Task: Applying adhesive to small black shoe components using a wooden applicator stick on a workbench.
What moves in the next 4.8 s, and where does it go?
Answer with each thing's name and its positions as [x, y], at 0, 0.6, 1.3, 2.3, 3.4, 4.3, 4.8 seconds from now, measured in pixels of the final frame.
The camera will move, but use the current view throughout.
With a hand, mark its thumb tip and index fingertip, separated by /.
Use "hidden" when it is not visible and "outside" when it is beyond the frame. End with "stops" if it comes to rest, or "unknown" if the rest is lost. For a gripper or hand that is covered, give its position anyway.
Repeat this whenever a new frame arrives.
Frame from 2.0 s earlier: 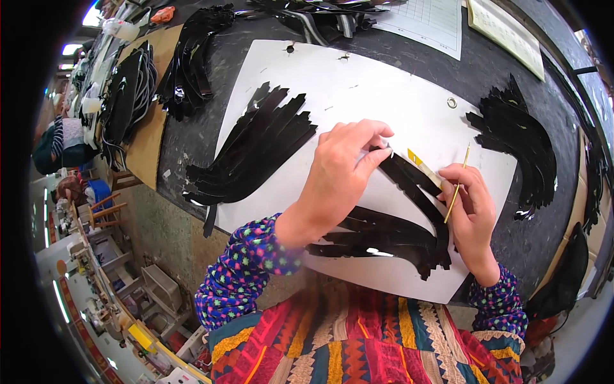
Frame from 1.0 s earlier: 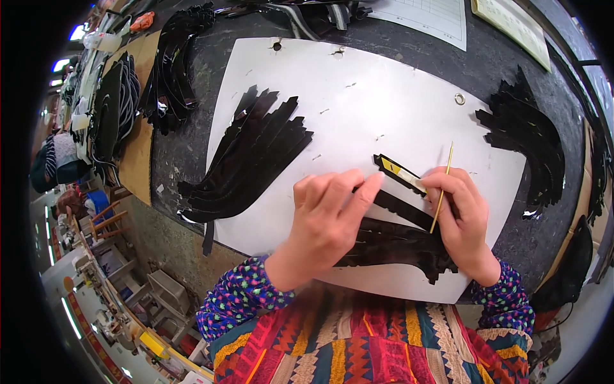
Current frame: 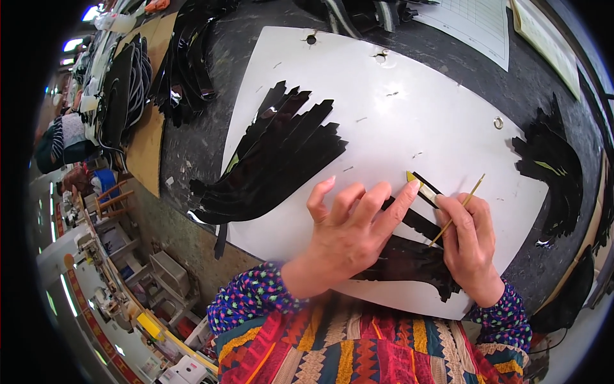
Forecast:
thin wooden applicator stick: [457, 211] [454, 209] [454, 213] [491, 233] [464, 199] [435, 218] [428, 218]
yellow and cream template strip: [429, 193] [425, 194] [427, 196] [431, 191] [438, 191] [410, 205] [405, 205]
left hand: [377, 210]/[409, 187] [375, 211]/[403, 186] [372, 211]/[402, 185] [379, 200]/[417, 186] [390, 202]/[424, 187] [352, 220]/[379, 198] [358, 231]/[376, 214]
right hand: [442, 212]/[444, 194] [440, 215]/[443, 195] [446, 223]/[445, 201] [466, 219]/[471, 192] [448, 193]/[443, 189] [423, 213]/[423, 205] [417, 214]/[417, 205]

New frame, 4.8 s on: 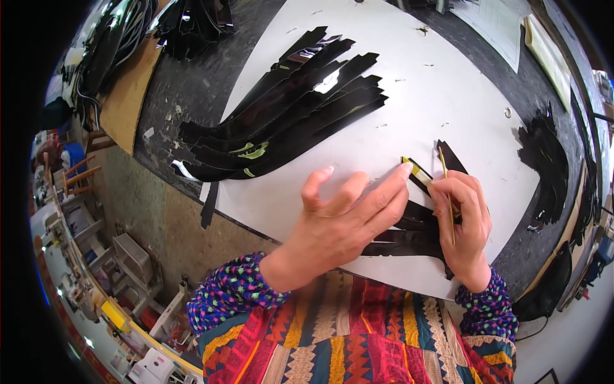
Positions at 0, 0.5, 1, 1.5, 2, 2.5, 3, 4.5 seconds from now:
thin wooden applicator stick: [448, 195] [445, 194] [450, 204] [451, 213] [449, 216] [453, 216] [452, 215] [452, 191]
left hand: [372, 205]/[393, 188] [370, 204]/[394, 191] [370, 202]/[396, 191] [363, 198]/[401, 174] [351, 198]/[400, 176] [360, 197]/[405, 178] [352, 199]/[403, 177] [363, 196]/[413, 181]
right hand: [434, 191]/[439, 180] [434, 192]/[438, 183] [440, 203]/[442, 194] [441, 206]/[445, 195] [438, 209]/[443, 198] [442, 207]/[445, 199] [441, 209]/[445, 198] [437, 183]/[426, 178]

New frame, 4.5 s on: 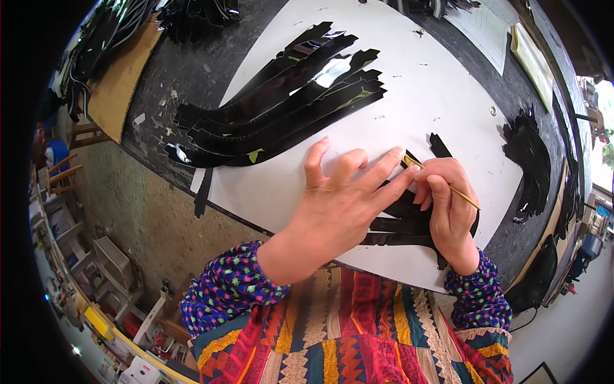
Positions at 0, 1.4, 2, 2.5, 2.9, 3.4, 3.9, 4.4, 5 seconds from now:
thin wooden applicator stick: [443, 182] [425, 205] [421, 202] [425, 204] [425, 206] [422, 208] stops
yellow and cream template strip: [420, 170] [399, 194] [394, 193] [397, 191] [397, 191] [394, 191] stops
left hand: [356, 190]/[404, 175] [345, 216]/[373, 199] [341, 214]/[371, 188] [346, 215]/[373, 187] [351, 216]/[373, 187] [340, 211]/[370, 190] [331, 209]/[371, 192] [328, 211]/[367, 191] [335, 211]/[366, 188]
right hand: [429, 175]/[418, 170] [413, 204]/[413, 194] [409, 202]/[409, 192] [412, 204]/[414, 196] [412, 203]/[414, 195] [410, 202]/[413, 194] [407, 203]/[411, 194] stops

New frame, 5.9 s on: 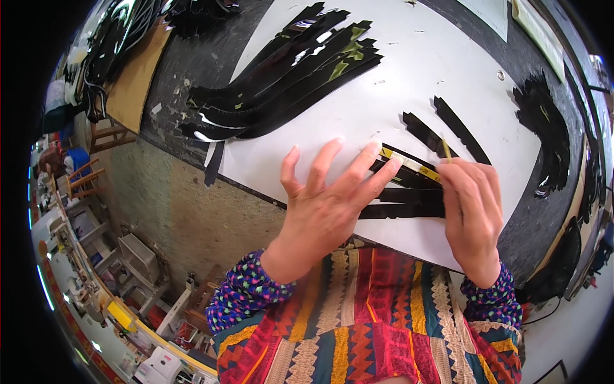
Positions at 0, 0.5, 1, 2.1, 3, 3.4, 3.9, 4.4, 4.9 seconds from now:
thin wooden applicator stick: [454, 173] [433, 171] [435, 166] [435, 172] [425, 183] [444, 172] [457, 159] [480, 173] [446, 181]
yellow and cream template strip: [411, 164] [411, 158] [407, 161] [409, 156] [394, 169] [400, 171] [406, 163] [407, 159] [399, 163]
curved glossy black shoe strip: [472, 146] [472, 146] [472, 146] [472, 146] [472, 146] [472, 146] [456, 127] [476, 126] [478, 128]
curved glossy black shoe strip: [442, 148] [442, 148] [442, 148] [442, 148] [442, 148] [442, 148] [439, 137] [471, 127] [473, 130]
curved glossy black shoe strip: [425, 166] [425, 166] [425, 166] [418, 156] [406, 161] [414, 162] [432, 139] [466, 127] [468, 131]
curved glossy black shoe strip: [416, 180] [416, 180] [416, 180] [416, 180] [416, 180] [416, 180] [420, 162] [420, 170] [417, 177]
curved glossy black shoe strip: [414, 196] [414, 196] [414, 196] [414, 196] [414, 196] [414, 196] [413, 183] [410, 191] [410, 191]
left hand: [345, 183]/[389, 164] [359, 187]/[395, 167] [359, 189]/[395, 168] [346, 186]/[387, 166] [370, 209]/[377, 176] [368, 204]/[375, 173] [369, 201]/[378, 172] [366, 196]/[376, 170] [365, 200]/[370, 168]
right hand: [441, 179]/[441, 169] [417, 164]/[408, 162] [421, 164]/[411, 162] [424, 168]/[425, 158] [415, 179]/[413, 170] [435, 167]/[436, 156] [455, 152]/[450, 144] [466, 161]/[472, 155] [433, 190]/[437, 177]

